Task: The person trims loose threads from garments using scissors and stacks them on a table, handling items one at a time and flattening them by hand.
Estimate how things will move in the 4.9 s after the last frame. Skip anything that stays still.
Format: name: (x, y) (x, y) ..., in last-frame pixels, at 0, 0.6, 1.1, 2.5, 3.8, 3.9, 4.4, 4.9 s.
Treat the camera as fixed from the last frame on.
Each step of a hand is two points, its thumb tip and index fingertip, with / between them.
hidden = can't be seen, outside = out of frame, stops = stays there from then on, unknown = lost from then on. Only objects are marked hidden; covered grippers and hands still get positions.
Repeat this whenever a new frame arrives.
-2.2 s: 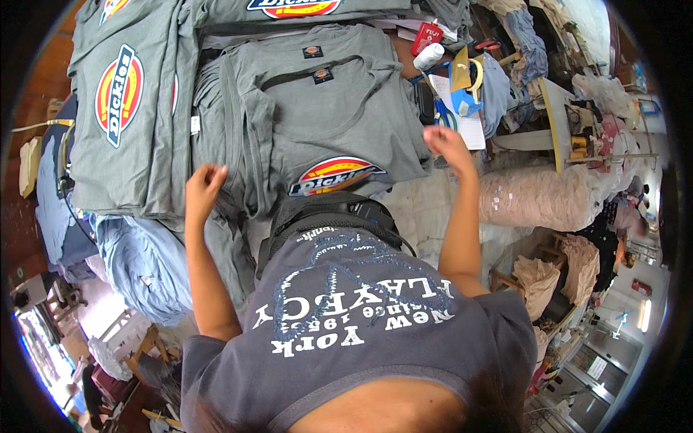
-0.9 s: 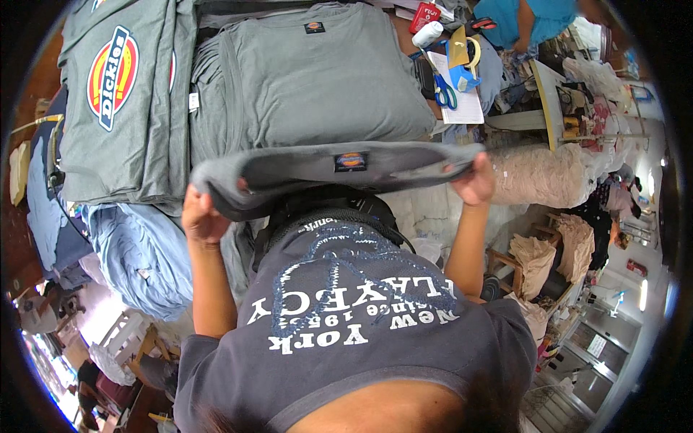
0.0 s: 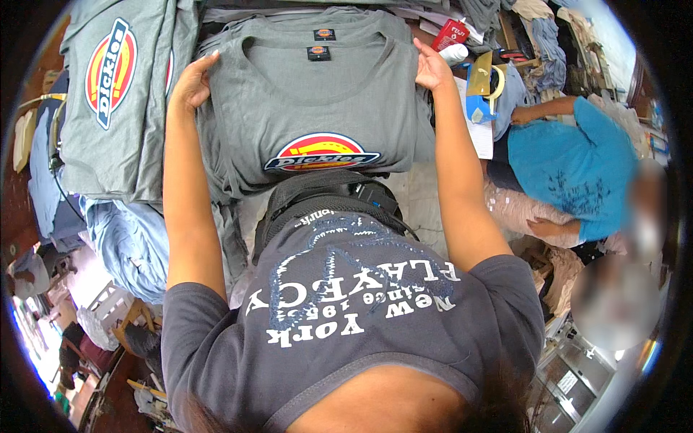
grey Dickies logo T-shirt: (314, 117) (316, 114) (317, 113) (337, 101) (332, 113) (332, 114) (336, 111) (323, 115)
left hand: (217, 52)/(224, 55) (251, 45)/(236, 39) (250, 38)/(235, 35) (397, 28)/(399, 20) (398, 36)/(391, 29) (402, 35)/(395, 29) (389, 29)/(391, 25) (316, 53)/(328, 54)
right hand: (417, 39)/(399, 43) (374, 39)/(384, 31) (374, 33)/(389, 32) (380, 133)/(403, 122) (416, 171)/(424, 169) (418, 172)/(423, 171) (415, 174)/(426, 172) (406, 178)/(414, 176)

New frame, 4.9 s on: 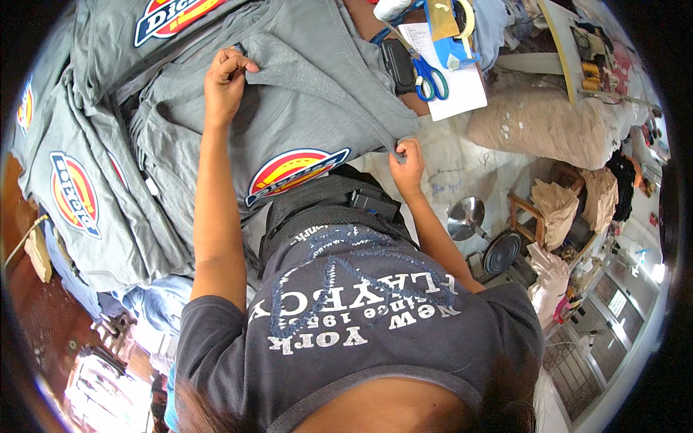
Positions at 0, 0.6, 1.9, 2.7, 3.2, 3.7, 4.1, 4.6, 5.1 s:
grey Dickies logo T-shirt: (284, 121) (278, 122) (271, 126) (263, 127) (248, 146) (250, 149) (257, 146) (238, 162) (271, 123)
left hand: (242, 70)/(252, 66) (241, 74)/(249, 68) (155, 99)/(148, 107) (158, 151)/(147, 152) (242, 228)/(233, 232) (264, 231)/(256, 225) (267, 228)/(258, 223) (218, 248)/(213, 244) (157, 131)/(146, 128)
right hand: (395, 153)/(402, 150) (389, 154)/(399, 149) (286, 8)/outside outside (157, 123)/(152, 109) (225, 64)/(210, 72) (237, 66)/(222, 70) (154, 122)/(132, 105) (300, 13)/outside

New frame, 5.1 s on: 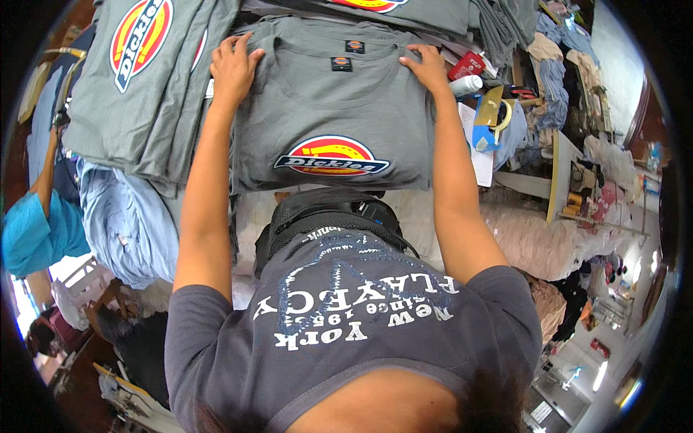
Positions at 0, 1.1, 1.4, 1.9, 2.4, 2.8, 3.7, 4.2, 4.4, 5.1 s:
grey Dickies logo T-shirt: (336, 117) (329, 116) (329, 115) (329, 89) (461, 33) (336, 108) (342, 124) (337, 125) (336, 115) (340, 96)
left hand: (258, 51)/(250, 41) (270, 30)/(256, 30) (262, 33)/(248, 34) unknown
right hand: (404, 58)/(411, 48) (400, 45)/(407, 46) (409, 61)/(415, 56) (551, 2)/outside (583, 98)/(596, 86) (398, 194)/(396, 186) (399, 206)/(397, 210) (397, 217)/(395, 218) (407, 214)/(408, 207) (436, 124)/(450, 106)

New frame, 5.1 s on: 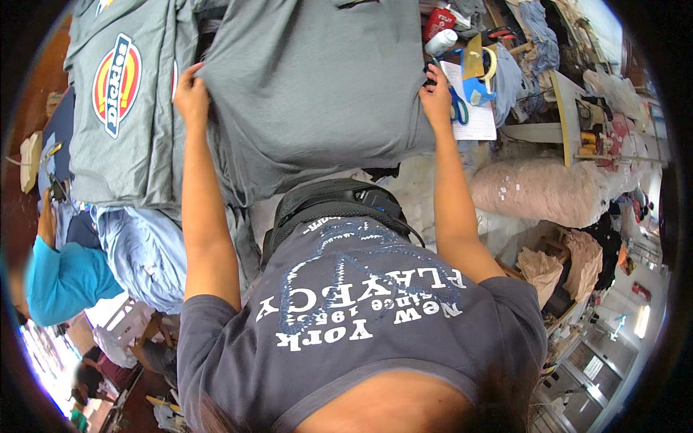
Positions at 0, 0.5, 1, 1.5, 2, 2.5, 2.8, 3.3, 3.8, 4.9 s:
grey Dickies logo T-shirt: (319, 87) (309, 90) (311, 90) (283, 176) (166, 31) (314, 148) (302, 132) (302, 105) (255, 96) (218, 149)
left hand: (203, 79)/(201, 65) (199, 80)/(194, 71) (165, 113)/(174, 97) (66, 229)/(62, 213) unknown
right hand: (423, 89)/(431, 67) (425, 83)/(420, 69) (474, 90)/(474, 82) (575, 147)/(569, 122) unknown

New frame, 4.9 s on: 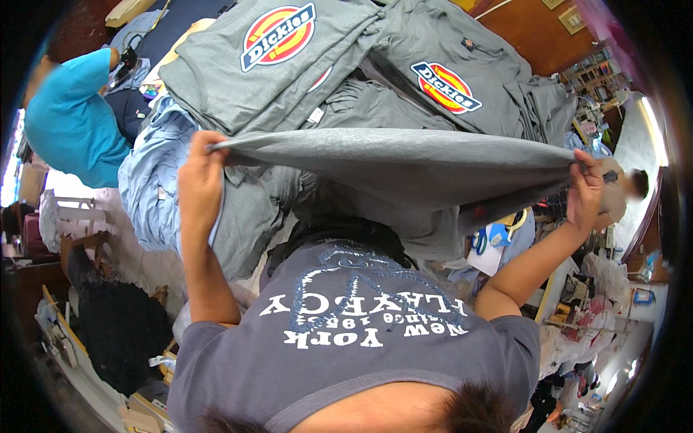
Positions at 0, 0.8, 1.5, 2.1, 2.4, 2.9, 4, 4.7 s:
grey Dickies logo T-shirt: (395, 165) (133, 23) (327, 68) stops
grey Dickies logo T-shirt: (384, 114) (384, 114) (384, 114) (414, 213) (440, 214) (404, 156) (400, 162) (412, 154)
left hand: (220, 151)/(223, 145) (84, 65)/(80, 53) (308, 193)/(304, 184) (291, 138)/(292, 132) (243, 80)/(250, 71) (367, 12)/outside (276, 143)/(275, 132) (287, 130)/(288, 128)
right hand: (577, 166)/(578, 150) outside (459, 234)/(465, 232) (488, 258)/(492, 260) (535, 277)/(538, 279) (535, 158)/(554, 152) (453, 244)/(458, 237) (479, 221)/(482, 218)

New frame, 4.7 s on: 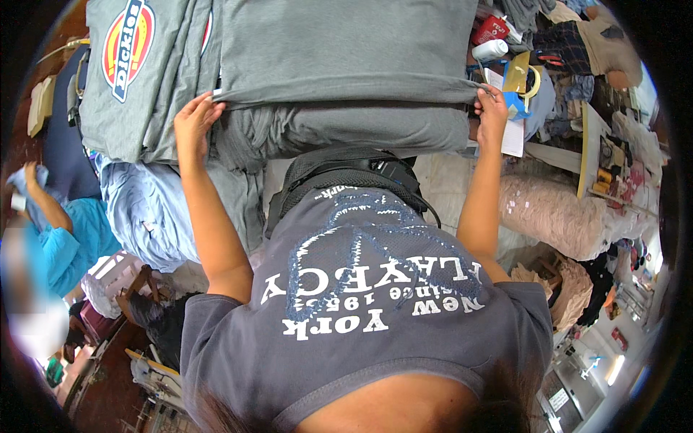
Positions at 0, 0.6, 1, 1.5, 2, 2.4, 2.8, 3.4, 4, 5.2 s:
grey Dickies logo T-shirt: (346, 49) (350, 37) (350, 37) (350, 37) (350, 37) (350, 37) (350, 37) (350, 37) (350, 37) (347, 4)
small piece of masking tape: hidden hidden hidden hidden hidden hidden (522, 111) (520, 110) hidden (348, 78)
left hand: (209, 100)/(211, 95) (307, 117)/(312, 96) (288, 114)/(284, 92) (248, 91)/(241, 87) (267, 96)/(269, 86) (267, 95)/(272, 85) (267, 96)/(271, 85) (269, 95)/(273, 85) (274, 95)/(277, 83) (251, 96)/(248, 90)
right hand: (481, 92)/(484, 88) (382, 113)/(381, 91) (381, 112)/(380, 91) (382, 112)/(381, 95) (489, 110)/(492, 106) (530, 100)/(522, 102) (527, 109)/(523, 107) (516, 111)/(516, 114) (344, 80)/(343, 61) (401, 76)/(409, 81)

